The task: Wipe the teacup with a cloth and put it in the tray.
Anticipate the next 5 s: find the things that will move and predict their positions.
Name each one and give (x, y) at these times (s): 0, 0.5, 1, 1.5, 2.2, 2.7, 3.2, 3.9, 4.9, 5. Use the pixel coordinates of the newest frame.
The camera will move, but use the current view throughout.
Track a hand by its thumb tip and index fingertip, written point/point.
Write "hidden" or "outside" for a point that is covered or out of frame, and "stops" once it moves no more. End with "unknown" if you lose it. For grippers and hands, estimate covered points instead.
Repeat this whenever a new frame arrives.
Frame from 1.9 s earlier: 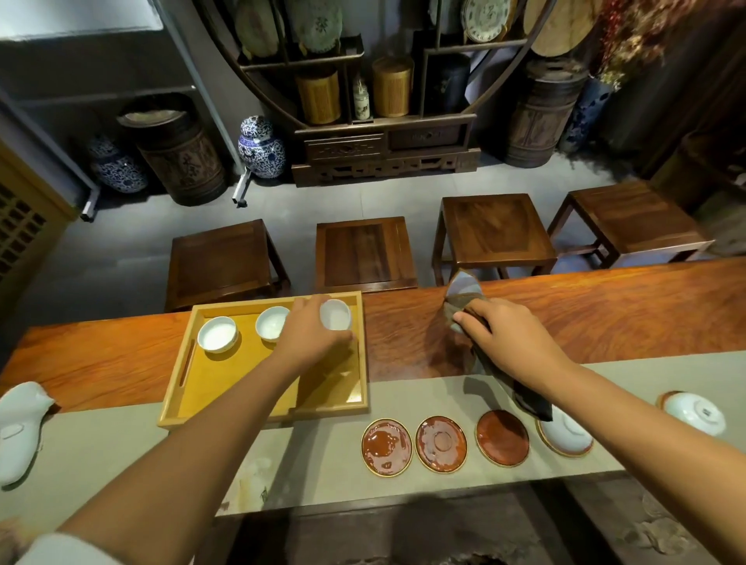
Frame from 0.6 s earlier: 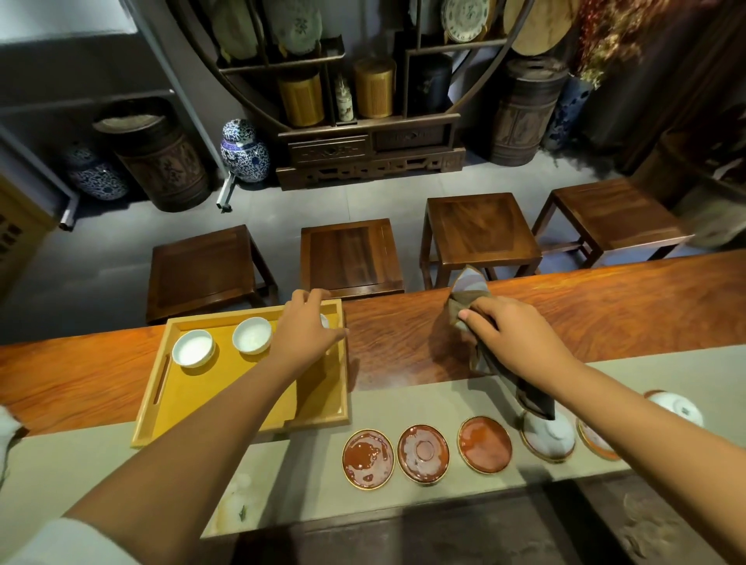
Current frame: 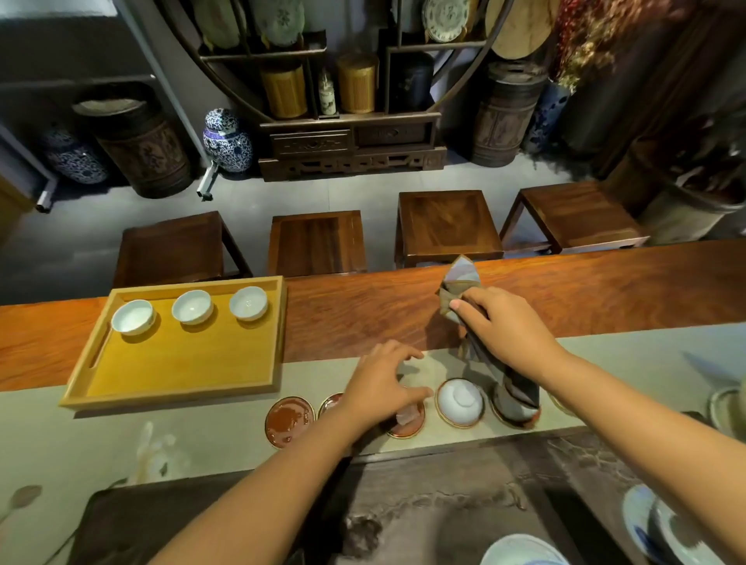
grey-brown cloth: (478, 332) (511, 353) (514, 359) (519, 384) (518, 369) (503, 338) (517, 368) (513, 369) (342, 341) (321, 339)
white teacup: (460, 401) (462, 400) (454, 395) (465, 364) (466, 345) (456, 342) (469, 351) (437, 331) (249, 331) (221, 335)
left hand: (433, 390)/(423, 356) (473, 430)/(456, 375) (468, 423)/(450, 377) (494, 385)/(458, 353) (494, 375)/(460, 327) (492, 369)/(457, 320) (498, 383)/(458, 330) (472, 356)/(427, 316) (284, 345)/(269, 301) (258, 347)/(246, 299)
right hand: (453, 298)/(468, 318) (486, 326)/(500, 346) (491, 328)/(500, 343) (490, 334)/(499, 363) (482, 326)/(482, 314) (480, 318)/(468, 305) (467, 305)/(458, 317) (478, 313)/(472, 318) (306, 298)/(310, 302) (283, 298)/(290, 303)

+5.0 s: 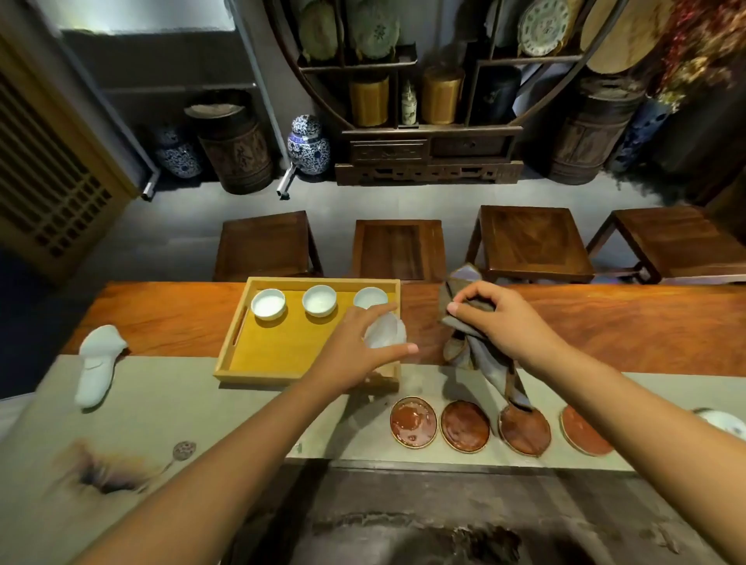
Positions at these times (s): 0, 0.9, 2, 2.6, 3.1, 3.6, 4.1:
grey-brown cloth: (481, 347) (391, 342) (426, 356) (601, 388) outside outside outside
white teacup: (385, 332) (272, 342) (270, 342) (254, 349) stops
left hand: (419, 348)/(403, 301) (282, 348)/(277, 318) (298, 342)/(279, 306) (471, 357)/(464, 325) (638, 421)/(622, 378) (666, 463)/(646, 408) (659, 451)/(653, 392)
right hand: (445, 304)/(450, 309) (361, 308)/(363, 310) (396, 317)/(397, 320) (567, 333)/(564, 338) (716, 357)/(709, 364) outside outside

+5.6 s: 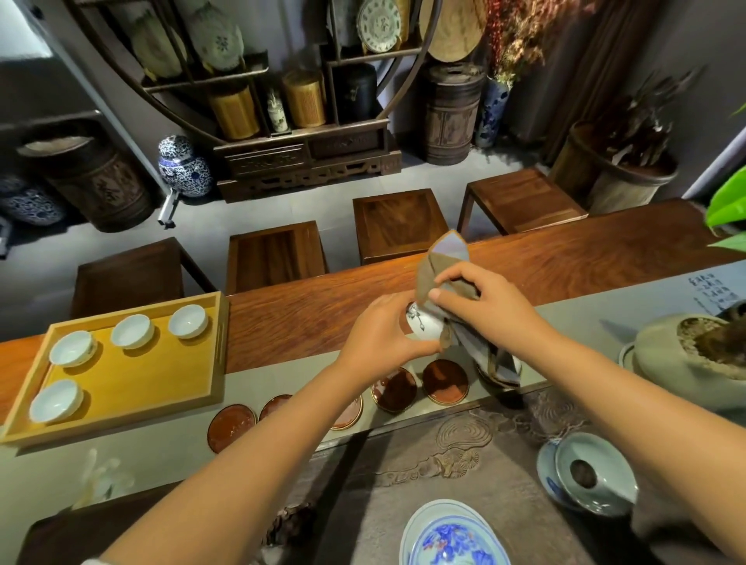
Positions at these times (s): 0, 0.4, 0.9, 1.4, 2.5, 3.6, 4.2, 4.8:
grey-brown cloth: (460, 315) (472, 332) (429, 321) (396, 328) (240, 326) (259, 331) (402, 324) (572, 348)
white teacup with dark markings: (425, 322) (427, 324) (386, 309) (342, 314) (133, 360) (131, 373) (121, 381) (121, 381)
left hand: (450, 342)/(438, 300) (448, 351)/(431, 297) (414, 329)/(394, 289) (363, 334)/(339, 288) (151, 374)/(133, 337) (158, 376)/(136, 335) (306, 344)/(290, 305) (488, 379)/(477, 335)
right hand: (430, 291)/(432, 282) (435, 291)/(434, 293) (402, 288)/(401, 288) (368, 288)/(366, 289) (214, 296)/(213, 298) (231, 296)/(232, 297) (375, 283)/(376, 287) (541, 302)/(540, 306)

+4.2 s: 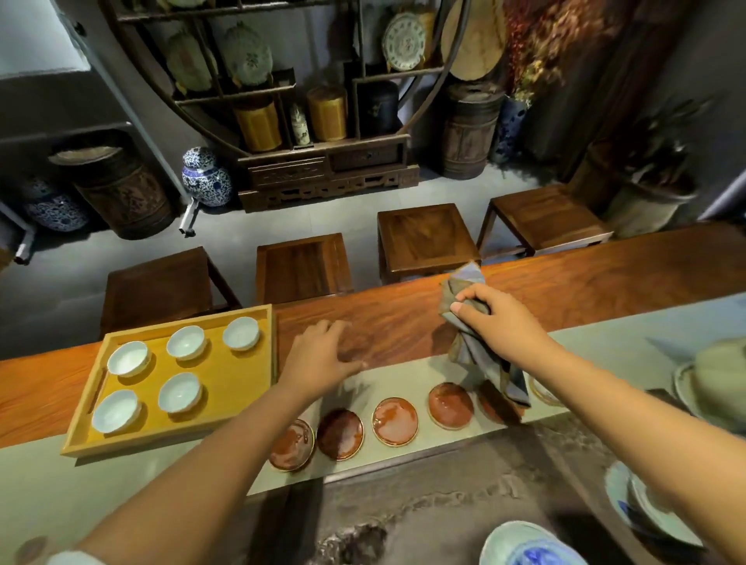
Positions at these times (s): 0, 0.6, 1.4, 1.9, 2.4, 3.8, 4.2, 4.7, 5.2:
grey-brown cloth: (479, 344) (650, 371) (666, 385) (620, 374) (575, 360) (513, 356) (464, 352) (380, 366) (330, 376)
white teacup with floral pattern: (544, 390) (544, 390) (556, 372) (544, 352) (521, 340) (451, 326) (410, 325) (306, 344) (250, 361)
left hand: (370, 360)/(351, 320) (550, 399)/(534, 354) (571, 397)/(553, 357) (548, 372)/(542, 335) (542, 364)/(529, 323) (481, 346)/(455, 318) (432, 341)/(408, 313) (330, 364)/(303, 331) (270, 376)/(248, 339)
right hand: (450, 302)/(450, 306) (614, 325)/(612, 328) (633, 342)/(632, 344) (586, 329)/(584, 332) (536, 323)/(537, 314) (472, 311)/(476, 310) (432, 317)/(433, 319) (349, 340)/(347, 347) (304, 352)/(301, 357)

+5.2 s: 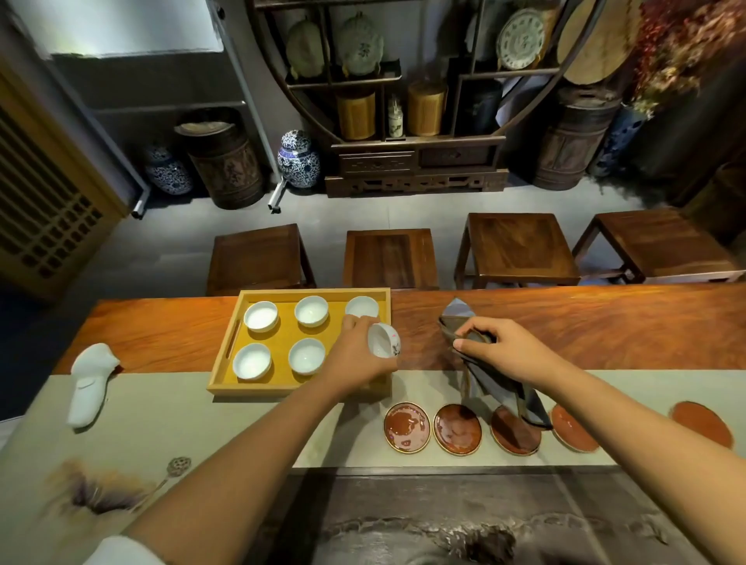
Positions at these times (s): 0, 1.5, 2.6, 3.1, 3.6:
grey-brown cloth: (490, 370) (478, 361) (302, 488) (284, 562) outside
white teacup with floral pattern: (384, 340) (363, 351) (354, 355) stops
left hand: (403, 357)/(380, 318) (374, 368)/(362, 324) (287, 373)/(283, 361) (275, 413)/(270, 389) (271, 352)/(257, 326)
right hand: (452, 341)/(450, 346) (448, 334)/(445, 336) (294, 493)/(296, 480) outside/(283, 557) (296, 446)/(300, 400)

